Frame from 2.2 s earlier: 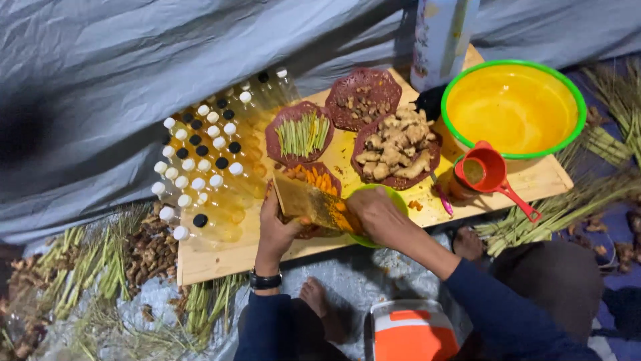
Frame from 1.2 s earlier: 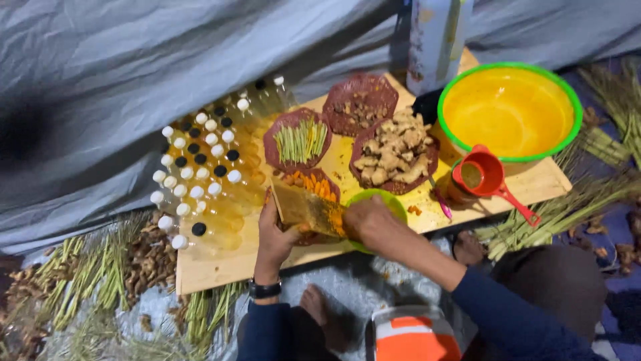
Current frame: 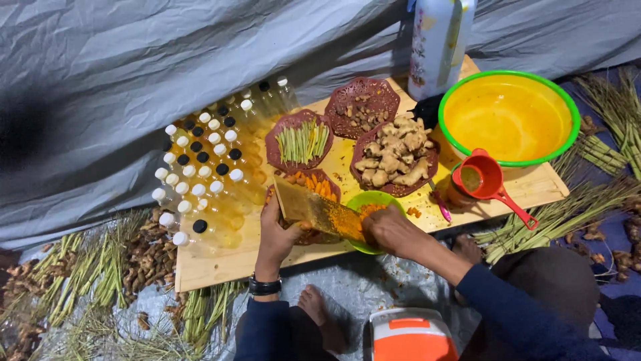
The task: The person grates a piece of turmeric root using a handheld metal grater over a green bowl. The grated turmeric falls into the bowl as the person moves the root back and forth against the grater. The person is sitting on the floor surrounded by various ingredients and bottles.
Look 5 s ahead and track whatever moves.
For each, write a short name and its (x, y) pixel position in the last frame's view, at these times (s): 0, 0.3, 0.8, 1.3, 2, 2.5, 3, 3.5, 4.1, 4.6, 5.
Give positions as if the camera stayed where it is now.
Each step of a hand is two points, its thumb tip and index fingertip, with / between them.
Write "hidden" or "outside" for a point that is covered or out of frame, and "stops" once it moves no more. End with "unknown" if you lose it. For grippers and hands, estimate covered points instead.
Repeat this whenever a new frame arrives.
flat wooden-framed grater: (317, 212) (318, 210) (317, 208) (316, 207) (320, 211) (322, 212) (324, 211) (325, 204) (321, 196) stops
small turmeric root piece: hidden hidden hidden hidden hidden hidden (362, 213) (360, 214) (351, 216) stops
left hand: (313, 222)/(296, 183) (312, 220)/(297, 181) (314, 221)/(298, 184) (313, 221)/(298, 185) (312, 220)/(298, 186) (311, 219)/(299, 184) (317, 216)/(302, 185) (321, 213)/(306, 183) (322, 208)/(304, 171) (321, 209)/(306, 177) (322, 210)/(303, 177)
right hand: (367, 235)/(371, 233) (367, 234)/(365, 233) (364, 233)/(365, 237) (366, 234)/(364, 236) (371, 234)/(371, 233) (378, 232)/(379, 233) (369, 219)/(364, 214) (362, 215)/(358, 212) (354, 217)/(352, 215) (353, 219)/(356, 220) (356, 216)/(364, 218)

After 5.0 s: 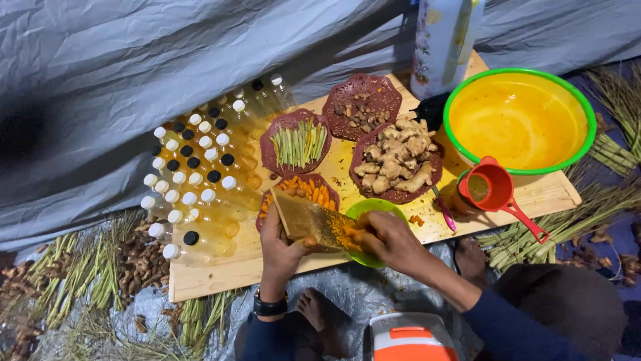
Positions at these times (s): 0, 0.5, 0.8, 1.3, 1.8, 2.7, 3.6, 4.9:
small turmeric root piece: (350, 233) (348, 233) (366, 238) (370, 241) (366, 237) (367, 237) (367, 236) (355, 231)
right hand: (355, 234)/(363, 236) (355, 236)/(358, 242) (372, 245)/(372, 249) (370, 242)/(374, 245) (367, 241)/(368, 244) (369, 239)/(370, 240) (368, 236)/(370, 237) (357, 234)/(359, 237)

